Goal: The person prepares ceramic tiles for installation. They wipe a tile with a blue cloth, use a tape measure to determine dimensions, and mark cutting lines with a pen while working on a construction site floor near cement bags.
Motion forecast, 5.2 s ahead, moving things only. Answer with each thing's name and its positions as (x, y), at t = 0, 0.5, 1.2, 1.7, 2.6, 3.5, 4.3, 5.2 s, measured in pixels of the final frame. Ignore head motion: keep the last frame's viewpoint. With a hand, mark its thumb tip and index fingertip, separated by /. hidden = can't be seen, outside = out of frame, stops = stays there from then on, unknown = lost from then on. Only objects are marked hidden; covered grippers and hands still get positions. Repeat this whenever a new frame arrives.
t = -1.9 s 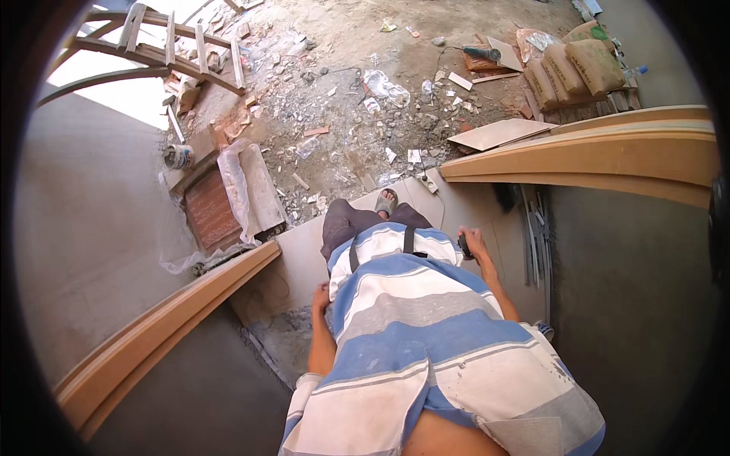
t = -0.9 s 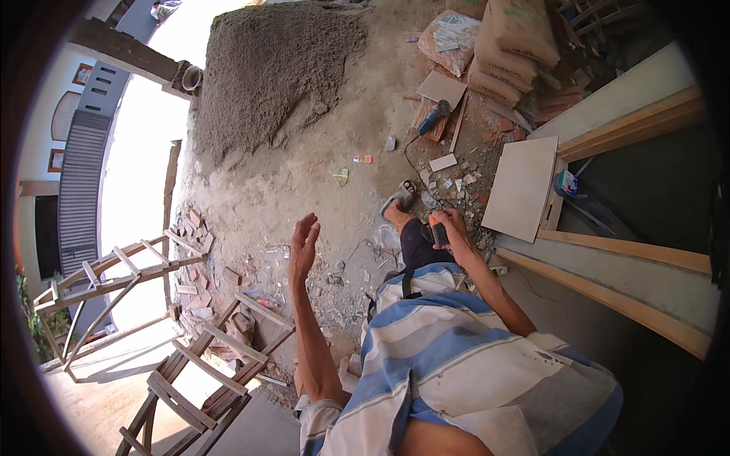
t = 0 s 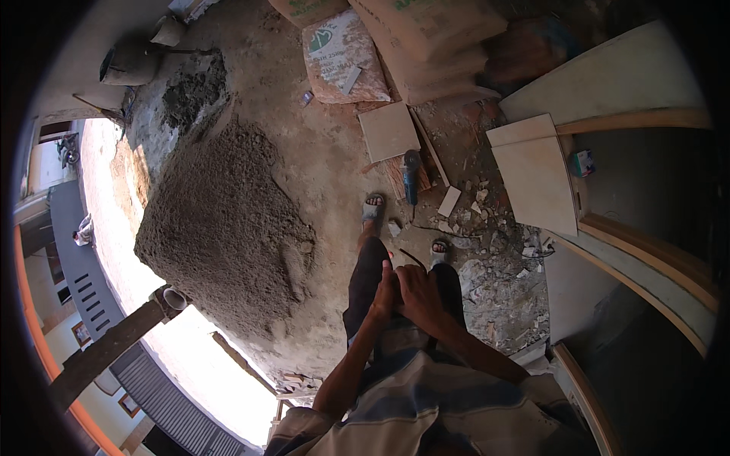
black and orange tape measure: (398, 292) (359, 212) (380, 166) (373, 146) (362, 189) (359, 204) (358, 200) (343, 187)
blue angle grinder: (411, 176) (411, 176) (420, 171) (468, 201) (464, 205) stops
small grey-white tile: (389, 131) (389, 131) (391, 136) (383, 115) (394, 155) (381, 165) (376, 162) (365, 157)
left hand: (382, 260)/(404, 269) (356, 195)/(361, 199) (372, 155)/(367, 140) (356, 129)/(349, 126) (355, 172)/(360, 184) (357, 188)/(358, 197) (355, 184)/(356, 193) (335, 171)/(340, 174)
right hand: (398, 302)/(399, 272) (396, 217)/(405, 210) (411, 187)/(424, 180) (460, 209)/(470, 209) (439, 168)/(440, 163) (408, 135)/(415, 124) (374, 137)/(382, 117) (417, 140)/(424, 133)

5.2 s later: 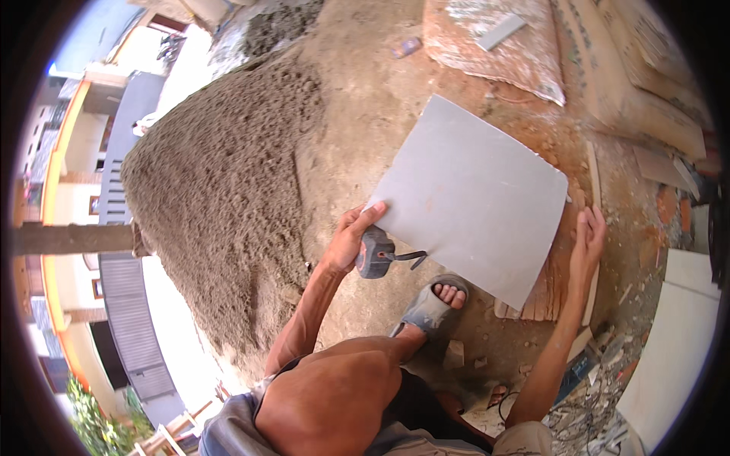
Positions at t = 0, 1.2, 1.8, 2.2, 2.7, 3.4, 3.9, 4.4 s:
black and orange tape measure: (374, 253) (401, 253) (411, 251) (408, 238) stops
small grey-white tile: (470, 199) (162, 256) stops
large cream marbled tile: (673, 353) (673, 353) (686, 360) (683, 358) (682, 344) hidden (677, 372) hidden
left hand: (379, 201)/(391, 213) (408, 210)/(408, 205) (419, 218)/(419, 218) (458, 195)/(456, 188) unknown

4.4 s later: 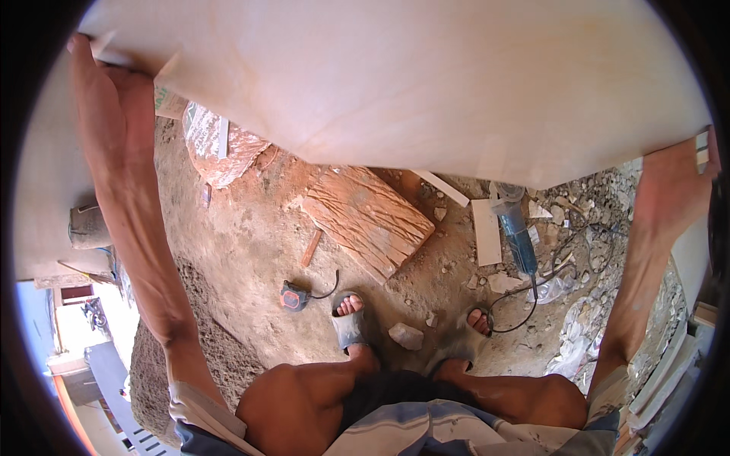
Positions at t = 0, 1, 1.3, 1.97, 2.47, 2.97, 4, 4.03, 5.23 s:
large cream marbled tile: (411, 74) (269, 310) (286, 321) (285, 309) (226, 168) (325, 199) (356, 230) (358, 229) (386, 212)

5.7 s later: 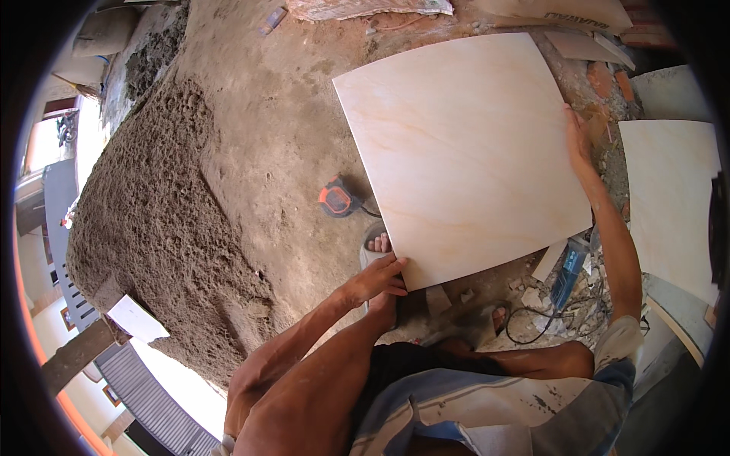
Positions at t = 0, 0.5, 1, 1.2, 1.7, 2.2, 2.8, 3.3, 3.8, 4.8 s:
large cream marbled tile: (465, 157) (463, 160) (460, 164) (455, 158) (452, 149) (491, 153) (491, 153) (491, 153) (498, 168) (499, 187)
left hand: (404, 255)/(411, 258) (345, 199)/(350, 206) (331, 118)/(334, 131) (328, 99)/(330, 109) (335, 80)/(336, 90) (407, 94)/(387, 68) (460, 287)/(487, 275) (433, 271)/(446, 269) (430, 295)/(446, 297) (452, 324)/(472, 328)
right hand: (569, 106)/(564, 111) (578, 166)/(566, 168) (541, 233)/(529, 233) (587, 246)/(578, 242) (580, 312)/(586, 308) (520, 285)/(522, 275) (476, 288)/(483, 275) (489, 263)/(497, 248) (547, 206)/(543, 206) (575, 216)/(571, 208)

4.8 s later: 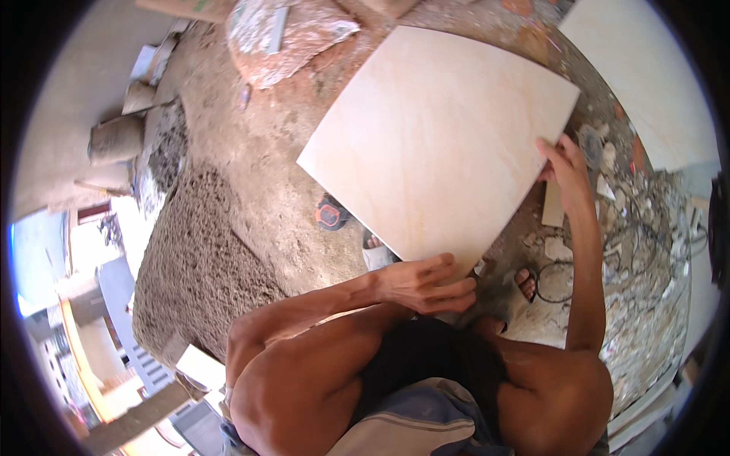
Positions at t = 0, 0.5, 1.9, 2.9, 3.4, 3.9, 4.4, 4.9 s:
large cream marbled tile: (439, 148) (432, 130) outside outside outside outside (444, 179) (442, 144)
blue cloth: hidden hidden hidden hidden hidden hidden (378, 184) (315, 176)
left hand: (449, 296)/(468, 293) (471, 283)/(485, 277) unknown
right hand: (539, 137)/(538, 134) (549, 170)/(552, 161) (619, 234)/(625, 193) unknown

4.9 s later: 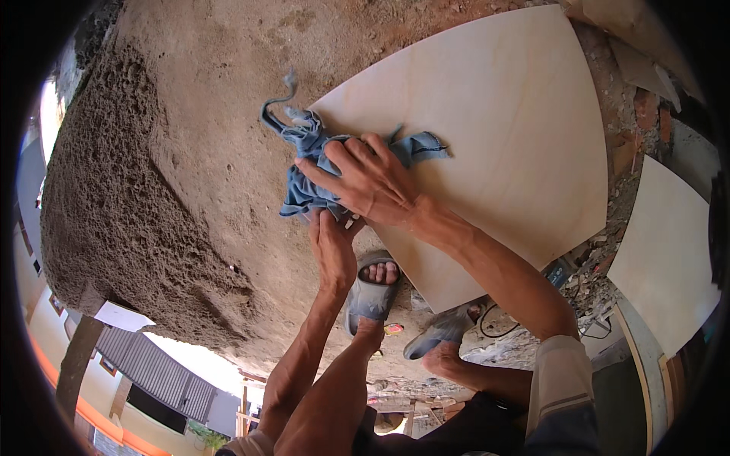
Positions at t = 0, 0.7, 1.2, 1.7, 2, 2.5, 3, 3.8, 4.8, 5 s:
large cream marbled tile: (479, 154) (468, 154) (460, 145) (467, 142) (468, 148) (467, 152) (469, 165) (470, 157) (476, 147) (464, 149)
blue cloth: (325, 165) (659, 63) (503, 71) (614, 202) (493, 277) (510, 294) (427, 254) (321, 155) (432, 114) (601, 77)
left hand: (328, 208)/(340, 197) (341, 176)/(351, 179) (325, 193)/(335, 195) (333, 189)/(340, 182) (328, 181)/(334, 172) (322, 170)/(326, 164) (324, 173)/(335, 166) (289, 196)/(345, 183) (352, 185)/(349, 172) (350, 186)/(347, 171)
right hand: (336, 170)/(302, 155) (541, 33)/(561, 29) (432, 82)/(441, 47) (569, 174)/(587, 152) (490, 267)/(487, 260) (492, 258)/(492, 255) (410, 236)/(391, 233) (324, 148)/(300, 140) (394, 174)/(388, 141) (488, 37)/(490, 16)

